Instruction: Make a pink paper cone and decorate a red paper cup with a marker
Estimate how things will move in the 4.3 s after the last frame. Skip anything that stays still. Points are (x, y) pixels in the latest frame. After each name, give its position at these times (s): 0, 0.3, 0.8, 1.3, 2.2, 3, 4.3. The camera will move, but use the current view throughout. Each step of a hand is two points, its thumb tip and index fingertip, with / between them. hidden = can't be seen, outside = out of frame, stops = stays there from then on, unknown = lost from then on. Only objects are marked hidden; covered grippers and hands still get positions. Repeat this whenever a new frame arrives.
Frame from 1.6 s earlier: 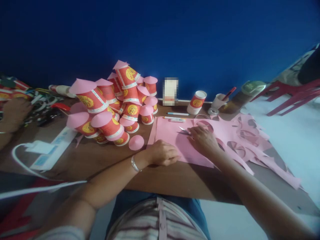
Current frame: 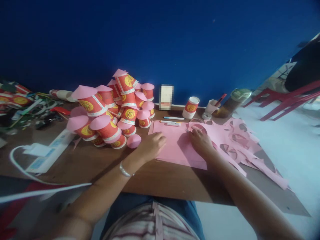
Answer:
black-handled scissors: (190, 132) (190, 132) (199, 141) stops
red paper cup with gold emblem: (191, 106) (191, 106) (191, 106) (191, 106) (191, 106) (191, 102) (162, 139)
left hand: (164, 141)/(162, 143) (174, 146)/(173, 144) (161, 148)/(160, 145) (162, 158)/(163, 151) (164, 156)/(163, 152) (163, 153)/(163, 152) (167, 146)/(164, 135)
right hand: (193, 135)/(189, 132) (190, 134)/(188, 133) (174, 136)/(173, 134) (179, 131)/(176, 126) (175, 130)/(173, 128) (191, 99)/(195, 93) (179, 127)/(175, 126)

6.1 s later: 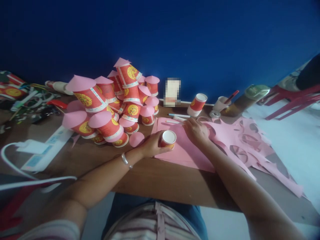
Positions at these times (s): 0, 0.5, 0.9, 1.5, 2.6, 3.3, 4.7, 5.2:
red paper cup with gold emblem: (168, 140) (168, 144) (168, 144) (168, 144) (168, 144) (163, 134) (171, 128) (164, 127)
white marker with orange end: (181, 120) (176, 120) (167, 131) (169, 130) (164, 132) (187, 140) (194, 140) (185, 146)
orange marker cap: hidden hidden hidden (184, 126) hidden (177, 130) stops
left hand: (172, 149)/(170, 134) (162, 131)/(169, 132) (164, 132)/(163, 128) (164, 133)/(165, 131) (165, 134)/(168, 129) (164, 135)/(166, 131) (168, 133)/(164, 122) (162, 125)/(159, 123)
right hand: (186, 124)/(184, 126) (176, 128)/(176, 130) (175, 133)/(172, 132) (184, 124)/(184, 126) (177, 133)/(171, 127) (177, 138)/(178, 132) (181, 131)/(186, 130) (175, 139)/(177, 138)

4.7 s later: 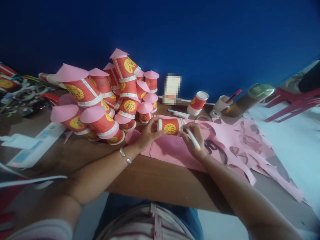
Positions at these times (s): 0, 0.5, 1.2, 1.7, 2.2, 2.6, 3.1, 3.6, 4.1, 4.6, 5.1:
red paper cup with gold emblem: (170, 127) (162, 125) (162, 128) stops
white marker with orange end: (193, 139) (183, 146) (190, 152) (188, 154) (185, 158) (185, 158) (185, 158) (184, 157) (185, 155) (183, 159) (182, 158)
left hand: (166, 132)/(162, 120) (159, 123)/(157, 121) (165, 126)/(168, 126) (165, 128)/(167, 126) (165, 128)/(168, 127) (165, 129)/(166, 127) (165, 129)/(169, 128) (165, 129)/(167, 126) (164, 129)/(166, 127) (164, 128)/(165, 126) (165, 129)/(166, 128)
right hand: (180, 130)/(185, 129) (173, 138)/(176, 137) (173, 145)/(168, 139) (170, 146)/(174, 147) (169, 149)/(170, 149) (169, 149)/(170, 149) (169, 149)/(170, 149) (169, 147)/(170, 148) (170, 145)/(172, 148) (169, 147)/(169, 150) (168, 147)/(169, 150)

